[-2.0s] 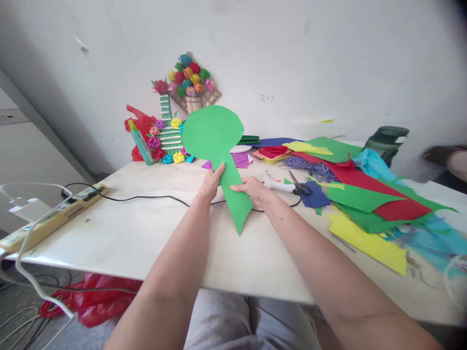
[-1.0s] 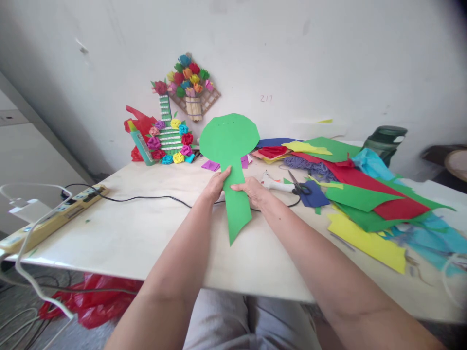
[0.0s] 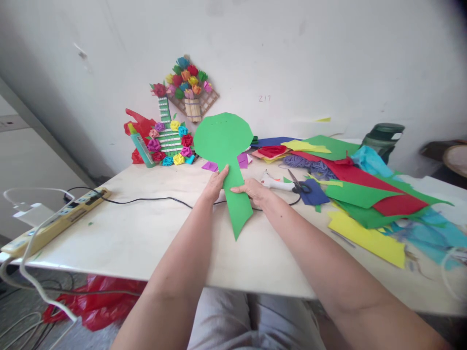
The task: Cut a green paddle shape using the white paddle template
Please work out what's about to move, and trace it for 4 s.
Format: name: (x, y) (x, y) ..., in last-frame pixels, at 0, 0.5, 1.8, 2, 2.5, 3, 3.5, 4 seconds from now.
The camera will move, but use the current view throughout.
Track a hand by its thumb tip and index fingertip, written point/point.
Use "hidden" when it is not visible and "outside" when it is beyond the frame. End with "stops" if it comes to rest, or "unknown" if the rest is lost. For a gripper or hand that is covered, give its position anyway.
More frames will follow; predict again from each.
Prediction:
green paper paddle with white template: (228, 160) (223, 162) (228, 163) (231, 164) (233, 164) stops
left hand: (230, 169)/(232, 168) (226, 165)/(229, 168) (228, 169)/(230, 178) (231, 170)/(233, 180) (233, 171)/(236, 179) stops
right hand: (231, 193)/(230, 188) (229, 195)/(230, 191) (237, 185)/(235, 185) stops

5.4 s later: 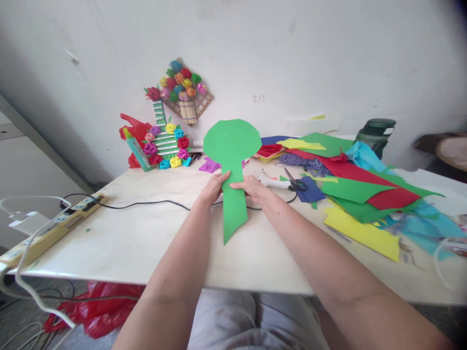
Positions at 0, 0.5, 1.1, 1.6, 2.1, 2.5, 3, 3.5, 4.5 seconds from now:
green paper paddle with white template: (232, 165) (229, 164) (218, 159) (210, 162) (201, 158) (201, 154) (209, 156) (202, 155) (202, 154)
left hand: (231, 173)/(235, 176) (229, 171)/(232, 175) (218, 164)/(224, 165) (198, 163)/(223, 160) (204, 157)/(214, 163) (211, 157)/(210, 159) (222, 169)/(223, 170) stops
right hand: (229, 187)/(229, 184) (229, 191)/(228, 187) (230, 191)/(229, 188) (230, 192)/(228, 191) (227, 190)/(222, 191) (225, 186)/(226, 191) (232, 184)/(233, 186) stops

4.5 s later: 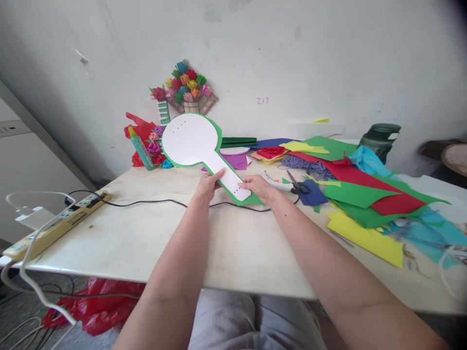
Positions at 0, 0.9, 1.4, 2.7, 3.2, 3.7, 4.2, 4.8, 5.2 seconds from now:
green paper paddle with white template: (206, 155) (207, 151) (200, 149) (212, 164) (214, 164) (215, 162) (213, 165) (207, 156) (205, 154)
left hand: (224, 170)/(224, 170) (227, 173)/(228, 172) (221, 160)/(224, 162) (212, 167)/(225, 165) (213, 167)/(224, 165) (214, 168)/(224, 166) (213, 168)/(223, 166) (213, 169)/(227, 163) (213, 167)/(226, 160)
right hand: (237, 186)/(237, 185) (237, 184)/(236, 185) (232, 186)/(233, 184) (226, 194)/(222, 189) (225, 188)/(224, 189) (225, 186)/(225, 189) (228, 181)/(224, 189) (233, 173)/(238, 182) (227, 190)/(230, 190)

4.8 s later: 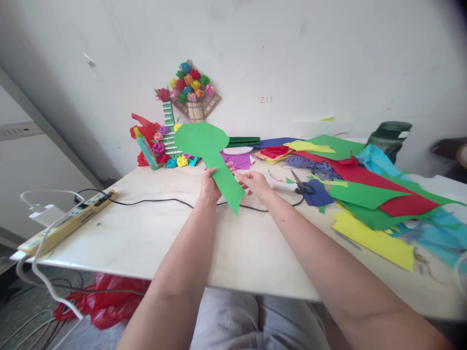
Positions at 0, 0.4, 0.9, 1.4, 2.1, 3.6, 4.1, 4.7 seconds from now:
green paper paddle with white template: (210, 156) (208, 153) (209, 149) (222, 149) (217, 138) (198, 148) (186, 157) (178, 170)
black-handled scissors: (301, 186) (301, 186) (301, 186) (301, 186) (301, 186) (304, 181) (294, 165) (250, 186)
left hand: (217, 168)/(230, 163) (216, 166)/(229, 160) (218, 161)/(231, 163) (235, 165)/(226, 163) (243, 173)/(245, 173) (236, 169)/(234, 167) (231, 169)/(229, 167) (223, 166)/(221, 165)
right hand: (236, 173)/(242, 182) (230, 189)/(233, 189) (234, 180)/(236, 184) (236, 179)/(236, 185) (259, 167)/(260, 172) (306, 185)/(308, 180) (286, 169)/(288, 164) (243, 181)/(246, 186)

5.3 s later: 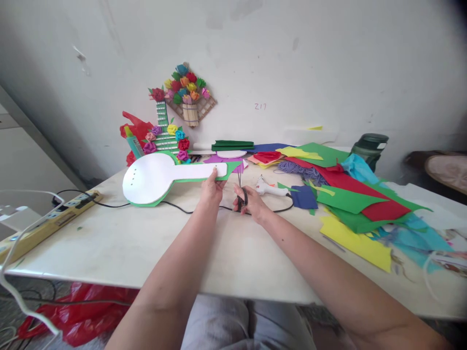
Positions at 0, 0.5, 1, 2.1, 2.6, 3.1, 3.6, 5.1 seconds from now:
green paper paddle with white template: (169, 176) (177, 175) (178, 179) (178, 179) (179, 179) (179, 177) (181, 167) (192, 153)
black-handled scissors: (240, 190) (241, 191) (241, 192) (240, 191) (241, 190) (243, 189) (246, 188) (257, 181)
left hand: (216, 169)/(215, 168) (228, 171)/(227, 172) (227, 172)/(227, 173) (226, 172)/(226, 173) (227, 172)/(227, 174) (228, 172)/(226, 174) (230, 173)/(228, 171) (230, 176)/(228, 172)
right hand: (234, 185)/(237, 193) (235, 185)/(236, 193) (235, 184)/(236, 193) (231, 188)/(236, 195) (232, 188)/(236, 194) (233, 188)/(237, 193) (237, 184)/(241, 194) (244, 183)/(250, 182)

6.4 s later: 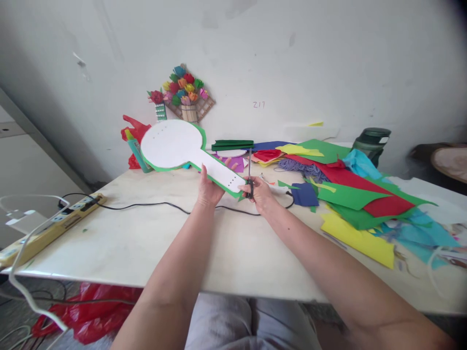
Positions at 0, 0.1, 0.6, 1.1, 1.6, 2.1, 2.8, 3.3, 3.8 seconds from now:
green paper paddle with white template: (190, 153) (183, 151) (187, 165) (181, 166) (193, 162) (195, 162) (194, 162) (183, 165) (198, 165)
black-handled scissors: (250, 177) (251, 177) (255, 180) (268, 195) (257, 204) (252, 206) (249, 204) (254, 200) hidden
left hand: (202, 164)/(221, 158) (205, 164)/(221, 158) (198, 165)/(208, 158) (198, 166)/(204, 159) (208, 167)/(215, 162) (211, 168)/(217, 163) (209, 167)/(215, 163) (202, 166)/(208, 162) (212, 168)/(216, 168)
right hand: (239, 185)/(246, 179) (240, 185)/(246, 179) (250, 180)/(250, 184) (269, 203)/(265, 204) (257, 213)/(254, 213) (251, 215)/(251, 214) (250, 214)/(249, 213) (254, 208)/(252, 207) unknown

